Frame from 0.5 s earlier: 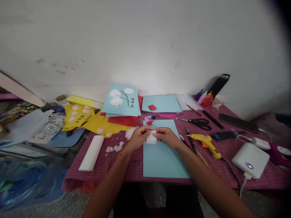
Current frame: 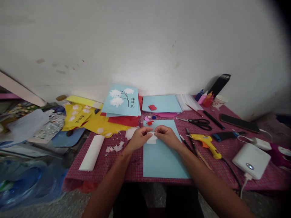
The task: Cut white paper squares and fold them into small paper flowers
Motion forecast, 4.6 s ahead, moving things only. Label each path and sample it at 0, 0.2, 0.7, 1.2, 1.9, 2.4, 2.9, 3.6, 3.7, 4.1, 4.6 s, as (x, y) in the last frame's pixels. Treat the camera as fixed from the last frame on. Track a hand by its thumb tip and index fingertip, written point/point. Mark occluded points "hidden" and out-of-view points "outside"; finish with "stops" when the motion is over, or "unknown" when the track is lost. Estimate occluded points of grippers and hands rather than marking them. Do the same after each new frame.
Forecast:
white paper square: (152, 136) (152, 134) (152, 133) (153, 130) (153, 133) (154, 132) (155, 132) (154, 132) stops

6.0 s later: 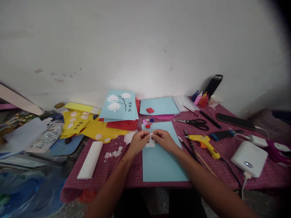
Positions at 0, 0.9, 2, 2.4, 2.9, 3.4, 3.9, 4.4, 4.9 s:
left hand: (150, 135)/(151, 136) (148, 134)/(148, 135) (150, 135)/(151, 136) (148, 133)/(150, 135) (148, 132)/(147, 134) (147, 132)/(148, 134) (149, 134)/(149, 131) (146, 131)/(147, 134) (144, 130)/(146, 133)

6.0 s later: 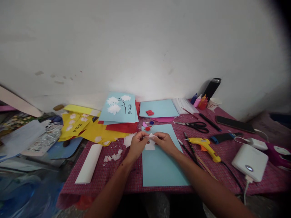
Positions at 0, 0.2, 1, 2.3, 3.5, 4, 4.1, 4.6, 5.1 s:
white paper square: hidden hidden hidden hidden hidden hidden hidden (155, 134) (153, 140)
left hand: (149, 137)/(149, 136) (151, 139)/(150, 135) (148, 134)/(150, 135) (150, 138)/(151, 137) (149, 137)/(150, 137) (149, 136)/(149, 136) (149, 136)/(149, 136) (147, 134)/(147, 135) (144, 133)/(146, 133)
right hand: (153, 137)/(153, 140) (153, 138)/(153, 140) (153, 136)/(152, 140) (152, 139)/(153, 139) (154, 135)/(154, 138) (154, 135)/(155, 137) (154, 135)/(155, 136) (156, 132)/(157, 134) (154, 138)/(154, 139)

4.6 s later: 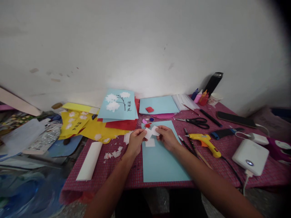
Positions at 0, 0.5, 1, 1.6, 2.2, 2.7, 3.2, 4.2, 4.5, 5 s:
white paper square: (155, 131) (153, 137) (151, 142) stops
left hand: (146, 131)/(147, 132) (144, 130)/(145, 130) (148, 132)/(148, 133) (149, 133)/(150, 135) (152, 136)/(149, 139) (152, 136)/(153, 137) (148, 134)/(150, 136) (150, 134)/(151, 134) stops
right hand: (156, 129)/(157, 131) (154, 134)/(154, 136) (153, 134)/(153, 138) (154, 131)/(155, 137) (153, 135)/(154, 137) (154, 134)/(155, 137) (154, 135)/(155, 137) (153, 136)/(155, 136) (153, 135)/(155, 137) (153, 136)/(155, 139)

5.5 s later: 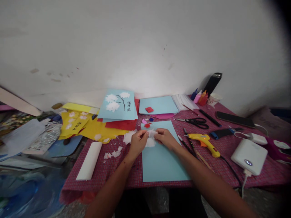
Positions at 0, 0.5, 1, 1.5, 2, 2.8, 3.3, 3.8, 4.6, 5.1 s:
left hand: (148, 133)/(149, 134) (146, 132)/(148, 135) (146, 132)/(147, 133) (149, 133)/(149, 133) (151, 135)/(150, 132) (148, 137)/(150, 137) (147, 138)/(149, 137) stops
right hand: (155, 136)/(156, 138) (157, 133)/(158, 136) (157, 133)/(159, 136) (155, 134)/(155, 135) (153, 136)/(153, 137) (156, 136)/(156, 137) (154, 134)/(154, 134) (154, 136)/(154, 137) (155, 134)/(155, 136) (157, 130)/(158, 132)

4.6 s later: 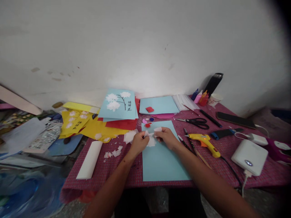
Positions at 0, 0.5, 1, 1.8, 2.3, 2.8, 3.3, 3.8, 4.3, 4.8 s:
white paper square: (149, 134) (148, 134) (152, 134) (151, 135) (140, 131) (134, 135) (127, 137) stops
white paper square: (151, 142) (151, 142) (151, 142) (151, 142) (151, 142) (149, 141) (149, 135) stops
left hand: (148, 138)/(150, 139) (148, 138)/(149, 139) (153, 140)/(155, 138) (154, 142)/(155, 138) (140, 133)/(140, 137) (129, 134)/(129, 132) (145, 137)/(148, 129) (149, 135)/(149, 138) (149, 135)/(147, 138) (146, 133)/(146, 134)
right hand: (155, 134)/(156, 136) (158, 130)/(158, 132) (152, 136)/(151, 132) (153, 132)/(150, 131) (155, 132)/(153, 131) (154, 144)/(151, 143) (153, 134)/(154, 137) stops

